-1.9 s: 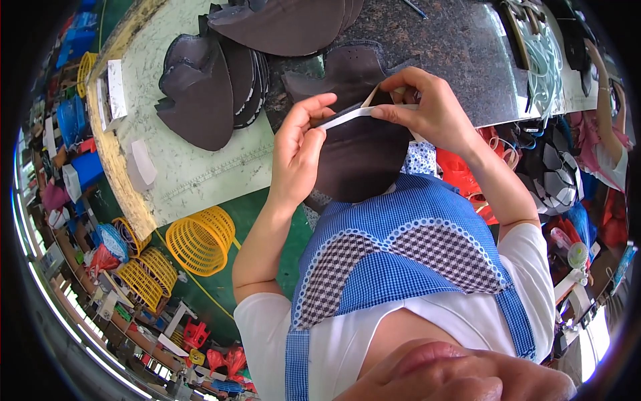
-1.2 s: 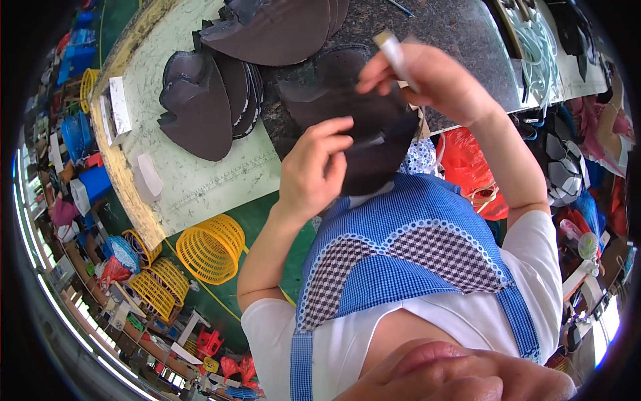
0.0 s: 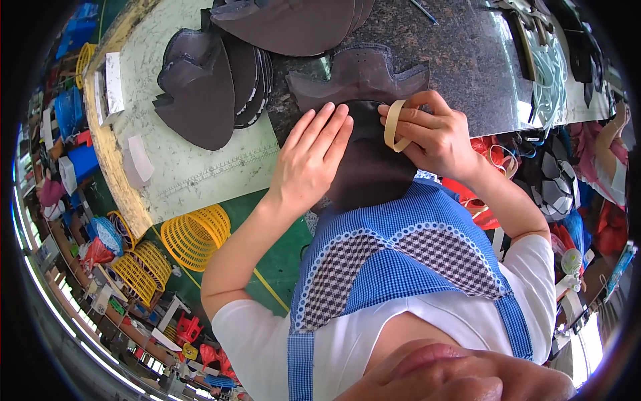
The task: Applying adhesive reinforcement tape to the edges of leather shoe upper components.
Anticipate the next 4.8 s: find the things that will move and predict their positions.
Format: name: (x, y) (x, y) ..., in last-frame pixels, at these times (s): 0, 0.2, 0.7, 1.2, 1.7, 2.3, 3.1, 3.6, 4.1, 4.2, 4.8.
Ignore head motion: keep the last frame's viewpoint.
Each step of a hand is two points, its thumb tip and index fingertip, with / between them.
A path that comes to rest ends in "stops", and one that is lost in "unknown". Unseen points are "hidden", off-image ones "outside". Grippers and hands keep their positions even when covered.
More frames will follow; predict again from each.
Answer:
adhesive tape strip with tan backing: (392, 124) (381, 117) (495, 100) (509, 87) (368, 118) (380, 100) (427, 78) (407, 88) (387, 134) (395, 139) (502, 123)
dark leather shoe upper: (369, 163) (364, 165) (335, 80) (276, 20) stops
dark leather shoe upper: (359, 76) (359, 76) (359, 76) (399, 126) (375, 155) (372, 153) (397, 149) (378, 158) (371, 162) stops
left hand: (335, 146)/(347, 121) (329, 155)/(340, 130) (290, 20)/(280, 1) (369, 114)/(376, 105) (358, 111)/(339, 58) (340, 122)/(337, 86) (372, 145)/(376, 143) (354, 110)/(359, 78) (337, 122)/(352, 102) (339, 138)/(351, 111) (354, 122)/(351, 95)
right hand: (404, 137)/(390, 121) (399, 148)/(381, 125) (517, 75)/(508, 78) (532, 80)/(521, 99) (384, 112)/(376, 108) (393, 105)/(402, 88) (409, 111)/(380, 61) (400, 94)/(386, 68) (397, 132)/(376, 114) (403, 136)/(384, 114) (521, 53)/(499, 63)

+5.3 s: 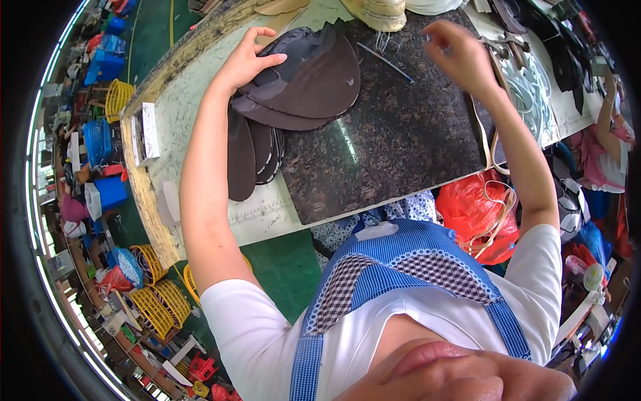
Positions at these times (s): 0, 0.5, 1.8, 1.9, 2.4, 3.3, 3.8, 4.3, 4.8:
stack of dark leather shoe uppers: (298, 88) (354, 183) (364, 193) (368, 192) (373, 190) (385, 188) (368, 186) (375, 131) (318, 151)
thin silver pen: (386, 62) hidden (413, 130) (395, 134) (398, 135) (409, 115) (372, 85) (378, 91) (384, 96)
left hand: (283, 58)/(276, 40) (349, 151)/(364, 120) (341, 181)/(350, 169) (347, 177)/(356, 163) (348, 180)/(360, 162) (351, 192)/(361, 167) (336, 171)/(339, 150) (311, 178)/(268, 119) (275, 166)/(277, 148)
right hand: (428, 50)/(428, 33) (429, 61)/(427, 59) (385, 144)/(380, 145) (379, 150)/(379, 151) (379, 152)/(377, 150) (378, 135)/(373, 140) (383, 104)/(400, 85) (410, 116)/(399, 106) (365, 157)/(346, 126)

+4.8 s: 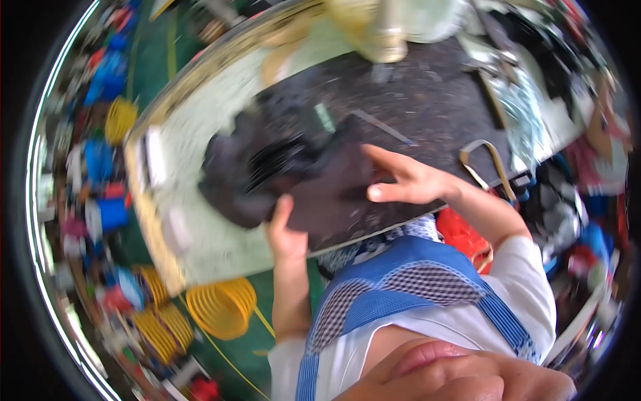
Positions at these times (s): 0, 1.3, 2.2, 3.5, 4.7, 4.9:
stack of dark leather shoe uppers: (325, 185) (324, 185) (390, 167) (372, 258) (499, 64) (497, 30)
left hand: (283, 198)/(283, 180) (283, 198)/(295, 189) (344, 142)/(345, 130) (313, 215)/(324, 208) (287, 218)/(281, 194) (216, 227)/(204, 221)
right hand: (370, 190)/(350, 158) (496, 12)/(496, 12) (472, 33)/(467, 35) (418, 160)/(408, 179) (517, 71)/(506, 67) (523, 41)/(517, 44)

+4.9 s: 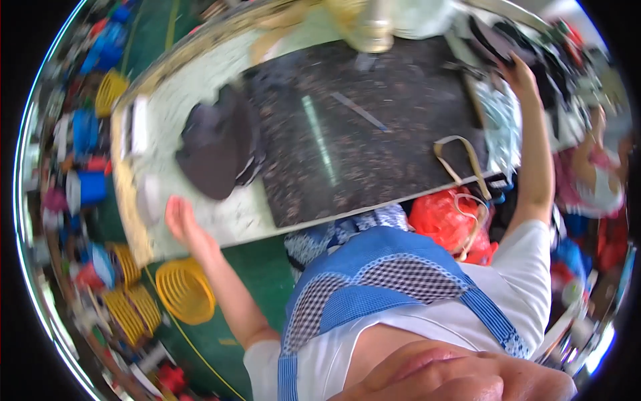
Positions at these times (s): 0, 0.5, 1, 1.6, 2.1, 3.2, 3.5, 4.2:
adhesive tape strip with tan backing: (460, 142) (460, 142) (460, 142) (460, 142) (484, 152) (427, 143) (331, 181) (332, 172)
stack of dark leather shoe uppers: (493, 42) (478, 60) stops
stack of dark leather shoe uppers: (220, 142) (223, 136) (214, 148) (322, 161) (312, 143) stops
dark leather shoe upper: hidden hidden hidden hidden hidden (344, 222) (337, 216) (330, 217)
left hand: (189, 195)/(178, 189) (199, 155)/(185, 166) (216, 168)/(220, 154) (301, 191)/(294, 174) (231, 190)/(213, 170) (320, 207)/(310, 192) (325, 178)/(307, 134) (316, 193)/(312, 170)
right hand: (517, 57)/(512, 59) (371, 63)/(363, 63) (246, 150)/(251, 132) (428, 187)/(426, 175) (493, 88)/(484, 93) (429, 139)/(416, 145) (341, 182)/(337, 177) (343, 179)/(349, 153)

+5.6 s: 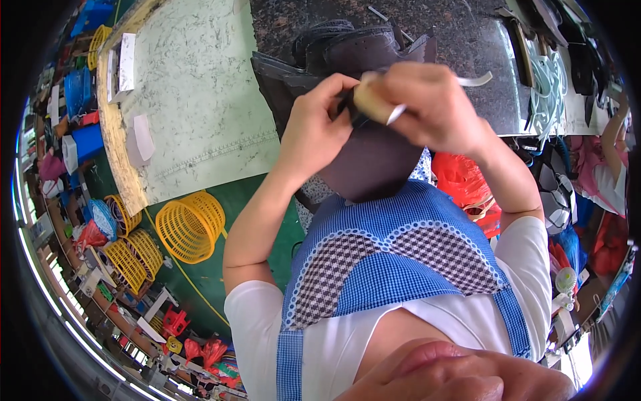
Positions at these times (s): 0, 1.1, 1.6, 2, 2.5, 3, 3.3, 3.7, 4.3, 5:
adhesive tape strip with tan backing: (375, 104) (380, 107) (361, 115) (371, 87) (384, 121) (388, 72) (375, 110) (383, 128) (447, 117) (469, 86)
dark leather shoe upper: (369, 160) (362, 155) (354, 160) (365, 161) (365, 158) (366, 154) (366, 160) (358, 160) (273, 120) (244, 115)
left hand: (366, 112)/(362, 88) (332, 120)/(340, 101) (334, 115)/(324, 95) (352, 126)/(342, 98) (337, 164)/(336, 130) (351, 136)/(339, 96) (349, 142)/(342, 103) (319, 158)/(319, 125) (222, 99)/(217, 93) (213, 122)/(201, 104)
right hand: (382, 111)/(371, 94) (393, 123)/(376, 106) (390, 133)/(361, 110) (381, 104)/(371, 90) (401, 133)/(385, 115) (390, 97)/(380, 78) (404, 118)/(388, 108) (397, 143)/(380, 122) (478, 87)/(468, 86) (448, 92)/(444, 84)

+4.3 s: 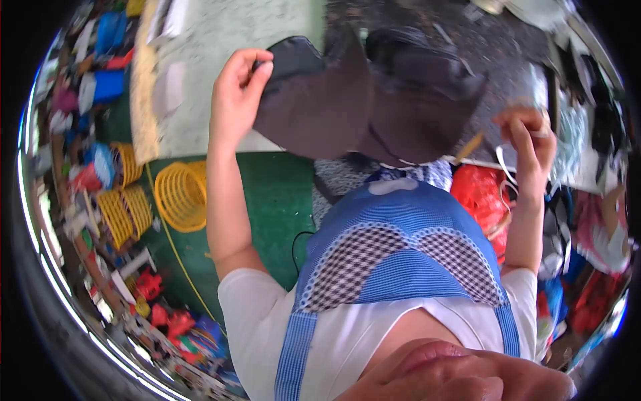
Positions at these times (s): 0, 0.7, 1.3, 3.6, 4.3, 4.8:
adhesive tape strip with tan backing: (483, 140) (513, 117) (269, 12) (558, 164) (394, 102) (415, 94)
dark leather shoe upper: (319, 102) (285, 92) (286, 93) (272, 95) stops
dark leather shoe upper: hidden hidden hidden (419, 105) (405, 149) (397, 145)
left hand: (272, 69)/(269, 61) (248, 92)/(242, 70) (258, 87)/(238, 73) (400, 85)/(411, 76) (396, 112)/(391, 53) (373, 104)/(385, 73)
right hand: (514, 121)/(505, 118) (490, 118)/(487, 110) (259, 48)/(271, 28) unknown

